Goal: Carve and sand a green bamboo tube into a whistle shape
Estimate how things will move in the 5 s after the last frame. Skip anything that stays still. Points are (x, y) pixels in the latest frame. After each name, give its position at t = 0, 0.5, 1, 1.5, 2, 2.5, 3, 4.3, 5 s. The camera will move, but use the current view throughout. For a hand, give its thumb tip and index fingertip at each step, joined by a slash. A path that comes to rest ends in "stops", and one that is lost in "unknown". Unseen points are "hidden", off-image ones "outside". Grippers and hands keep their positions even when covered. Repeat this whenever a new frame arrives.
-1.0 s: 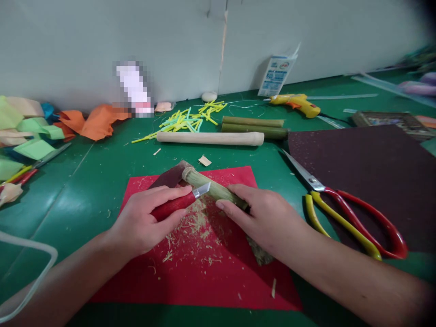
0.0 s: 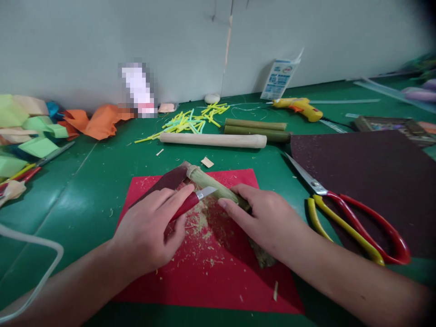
red-handled carving knife: (187, 203) (185, 208) (177, 199) (179, 200) (171, 197) (188, 209) (171, 196) (139, 169) (136, 175)
left hand: (184, 214)/(195, 185) (184, 211)/(188, 192) (178, 206)/(183, 186) (180, 209)/(188, 188) (176, 203)/(181, 184) (186, 217)/(197, 197) (175, 202)/(181, 184) (143, 172)/(144, 167) (175, 178)/(171, 171)

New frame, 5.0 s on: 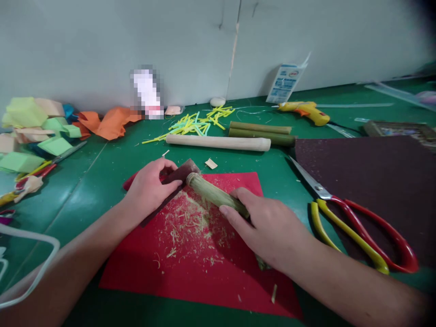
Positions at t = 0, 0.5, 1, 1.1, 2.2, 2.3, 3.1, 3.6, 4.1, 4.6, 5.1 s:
dark brown sandpaper strip: (172, 182) (184, 184) (185, 184) (183, 187) (200, 194) (202, 192) (150, 207) (141, 201) (147, 208) (143, 210) (145, 213)
left hand: (180, 178)/(176, 171) (184, 192)/(195, 182) (189, 197)/(197, 181) (189, 196)/(197, 184) (191, 190)/(203, 180) (194, 193)/(208, 184) (201, 196)/(211, 189) (196, 190)/(207, 183) (202, 202)/(213, 194) (197, 199)/(208, 192) (198, 201)/(208, 195)
right hand: (225, 204)/(235, 209) (224, 204)/(230, 208) (228, 213)/(227, 204) (227, 213)/(226, 206) (223, 212)/(223, 204) (222, 212)/(223, 205) (223, 209)/(220, 204) (223, 208)/(222, 204) (222, 214)/(221, 202) (221, 213)/(219, 195) (219, 216)/(217, 199)

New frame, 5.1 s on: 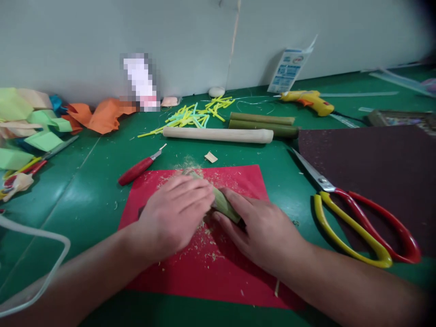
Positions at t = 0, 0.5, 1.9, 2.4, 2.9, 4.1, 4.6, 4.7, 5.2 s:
green bamboo tube with rectangular hole: (219, 199) (223, 202) (214, 193) (212, 193) (214, 196) (220, 199) (217, 198) (212, 193) (212, 194)
dark brown sandpaper strip: (141, 212) (146, 215) hidden hidden hidden (139, 214) (137, 212) (136, 211) (130, 207)
left hand: (198, 196)/(209, 190) (203, 201)/(214, 195) (194, 193)/(204, 187) (192, 189)/(201, 183) (200, 200)/(210, 194) (202, 203)/(214, 196) (198, 198)/(209, 191) (196, 191)/(204, 183) (198, 198)/(207, 189)
right hand: (220, 211)/(218, 194) (219, 212)/(219, 196) stops

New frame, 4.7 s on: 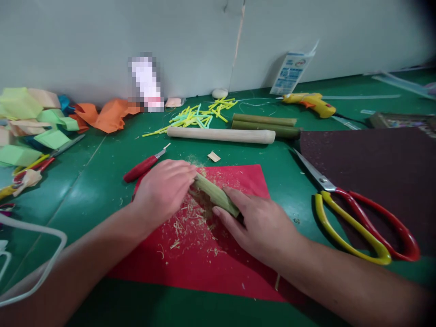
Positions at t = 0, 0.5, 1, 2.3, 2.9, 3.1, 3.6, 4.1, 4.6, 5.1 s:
green bamboo tube with rectangular hole: (215, 193) (215, 194) (215, 194) (218, 197) (216, 197) (214, 193) (215, 195) (218, 197) (221, 200) (219, 196)
left hand: (200, 189)/(207, 182) (202, 196)/(210, 188) (200, 197)/(210, 190) (204, 200)/(215, 194) (199, 195)/(210, 188) (195, 189)/(205, 183) (196, 192)/(206, 185) (198, 194)/(209, 187) (199, 199)/(213, 192) (199, 196)/(211, 189)

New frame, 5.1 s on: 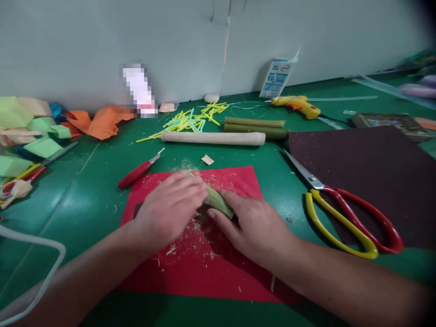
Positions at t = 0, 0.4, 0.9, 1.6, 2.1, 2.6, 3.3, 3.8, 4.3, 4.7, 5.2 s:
dark brown sandpaper strip: (137, 209) hidden hidden (136, 203) (137, 206) (131, 197) (132, 199) (135, 202) stops
left hand: (192, 199)/(204, 192) (185, 186)/(195, 178) (188, 184)/(200, 177) (192, 189)/(203, 183) (191, 189)/(202, 183) (190, 189)/(201, 182) (186, 186)/(198, 180) (189, 190)/(200, 184) (186, 187)/(196, 179) (185, 186)/(197, 179) (187, 190)/(200, 184)
right hand: (213, 210)/(214, 201) (216, 208)/(216, 198) (218, 205)/(216, 191) (215, 209)/(214, 195) (216, 208)/(214, 194) (217, 208)/(214, 193) (216, 208)/(214, 193) (216, 208)/(214, 194) (216, 208)/(213, 196) stops

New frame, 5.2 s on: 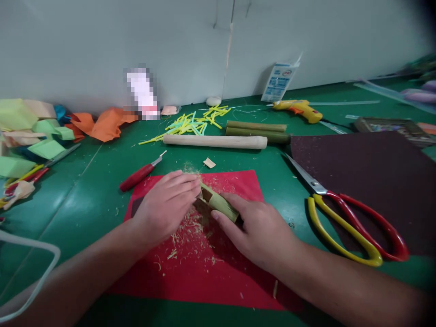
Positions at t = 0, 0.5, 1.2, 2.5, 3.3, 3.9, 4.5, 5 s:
green bamboo tube with rectangular hole: (213, 198) (213, 195) (213, 194) (220, 202) (223, 201) (224, 205) stops
dark brown sandpaper strip: (137, 205) (133, 200) (130, 196) (180, 209) (170, 206) (171, 211) (169, 213) (174, 215)
left hand: (188, 193)/(202, 187) (189, 189)/(200, 184) (185, 185)/(195, 176) (177, 203)/(189, 196) (184, 211)/(192, 198) (186, 213)/(193, 203) stops
right hand: (216, 209)/(215, 201) (217, 207)/(215, 201) (217, 205)/(219, 196) (241, 208)/(228, 198) (228, 208)/(230, 198) (230, 211)/(228, 202) stops

